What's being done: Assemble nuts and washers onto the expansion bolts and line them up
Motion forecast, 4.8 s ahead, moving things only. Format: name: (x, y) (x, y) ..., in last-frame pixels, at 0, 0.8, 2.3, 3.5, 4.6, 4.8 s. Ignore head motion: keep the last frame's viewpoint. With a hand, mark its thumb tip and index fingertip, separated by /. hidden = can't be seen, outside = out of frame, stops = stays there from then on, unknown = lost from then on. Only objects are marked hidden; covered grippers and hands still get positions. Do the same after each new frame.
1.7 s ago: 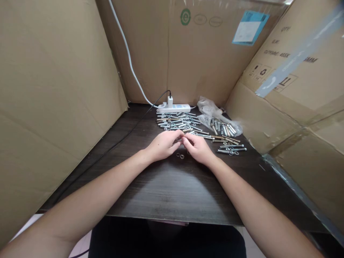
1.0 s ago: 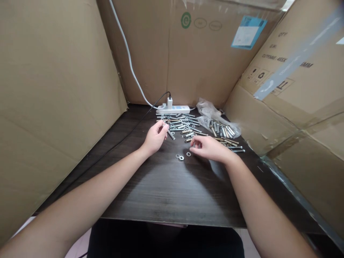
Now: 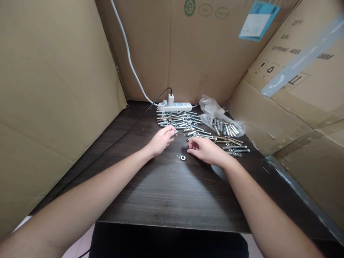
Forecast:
silver expansion bolt with sleeve: (174, 134) (178, 135) (178, 135) stops
flat metal washer: (189, 148) (180, 134) hidden hidden hidden hidden
small spring washer: (179, 156) (179, 156) (179, 156) (181, 140) hidden hidden
left hand: (176, 131)/(175, 135) (180, 134)/(181, 140) (180, 132)/(178, 140) (180, 139)/(180, 145) (181, 137)/(182, 141) (181, 138)/(180, 143)
right hand: (189, 150)/(192, 150) (187, 142)/(181, 137) (188, 143)/(177, 140) (184, 142)/(184, 144) (186, 158)/(184, 155) (187, 156)/(185, 155)

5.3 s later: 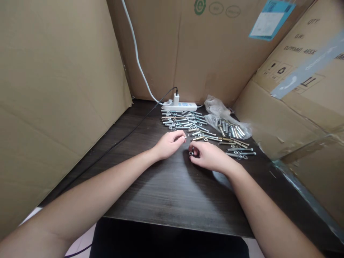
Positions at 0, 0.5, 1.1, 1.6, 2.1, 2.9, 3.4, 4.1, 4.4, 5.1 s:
silver hex nut: (191, 153) (191, 143) (187, 139) (189, 143) stops
right hand: (193, 157)/(191, 154) (192, 147)/(192, 143) (190, 145)/(186, 139) (189, 142)/(193, 150) (188, 142)/(193, 153) (188, 145)/(191, 150) (188, 143)/(191, 151) (188, 143)/(192, 152) (188, 144)/(191, 150) (189, 140)/(192, 152)

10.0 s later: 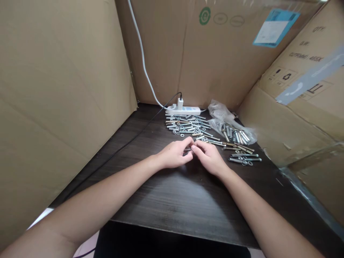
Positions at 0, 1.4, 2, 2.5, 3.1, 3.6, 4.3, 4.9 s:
silver expansion bolt with sleeve: (189, 149) (196, 143) (198, 141) (241, 131) hidden hidden hidden hidden
long silver bolt: hidden hidden hidden (243, 154) (243, 154) (243, 154) (239, 159) (198, 152)
silver expansion sleeve: hidden hidden hidden (235, 159) (235, 159) (235, 159) (229, 159) (193, 158)
left hand: (193, 153)/(193, 150) (193, 147)/(190, 151) (195, 153)/(195, 147) (191, 152)/(195, 149) (189, 150)/(191, 153) (189, 152)/(190, 155) (189, 153)/(190, 156) (186, 153)/(193, 151)
right hand: (192, 147)/(195, 155) (199, 140)/(204, 152) (196, 143)/(199, 145) (239, 133)/(244, 135) (245, 134)/(245, 135) (259, 162)/(253, 159) (247, 164)/(242, 162) (204, 157)/(200, 154)

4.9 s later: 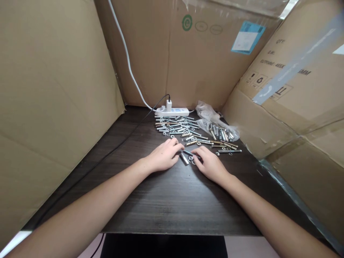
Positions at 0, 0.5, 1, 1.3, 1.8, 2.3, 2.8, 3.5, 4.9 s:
long silver bolt: (189, 153) (185, 149) (187, 146) (188, 145) (190, 143) (188, 152) (187, 148) stops
silver expansion sleeve: (184, 159) (176, 166) (176, 144) (177, 141) (178, 143) (183, 152) (185, 148) hidden hidden
flat metal washer: (193, 163) (185, 159) (185, 159) (185, 159) (185, 159) (185, 159) (185, 159) (185, 159) (187, 150)
silver hex nut: (191, 158) (186, 157) (181, 155) (181, 155) (181, 155) (181, 155) (181, 155) hidden hidden
left hand: (177, 155)/(184, 152) (173, 161)/(179, 163) (171, 143)/(176, 144) (172, 142)/(174, 143) (177, 145)/(175, 146) (185, 154)/(185, 153) (182, 149)/(184, 149) (186, 161)/(186, 159) (187, 154)/(190, 153)
right hand: (194, 157)/(190, 155) (191, 152)/(188, 151) (193, 149)/(191, 149) (193, 149)/(191, 148) (195, 147)/(192, 146) (190, 155)/(186, 151) (191, 152)/(185, 148) (192, 149)/(191, 155) (190, 152)/(185, 153)

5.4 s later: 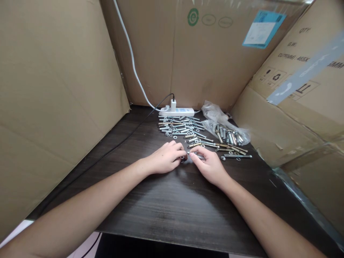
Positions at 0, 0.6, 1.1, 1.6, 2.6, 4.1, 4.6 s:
small spring washer: (182, 160) (181, 159) (184, 155) (187, 151) hidden hidden hidden
silver hex nut: hidden hidden hidden hidden (175, 157) (187, 153) (188, 153)
left hand: (180, 159)/(185, 161) (180, 161)/(182, 160) (183, 160)/(181, 160) (187, 154)/(186, 155) (179, 161)/(175, 155) (188, 155)/(186, 158) (188, 157)/(189, 152)

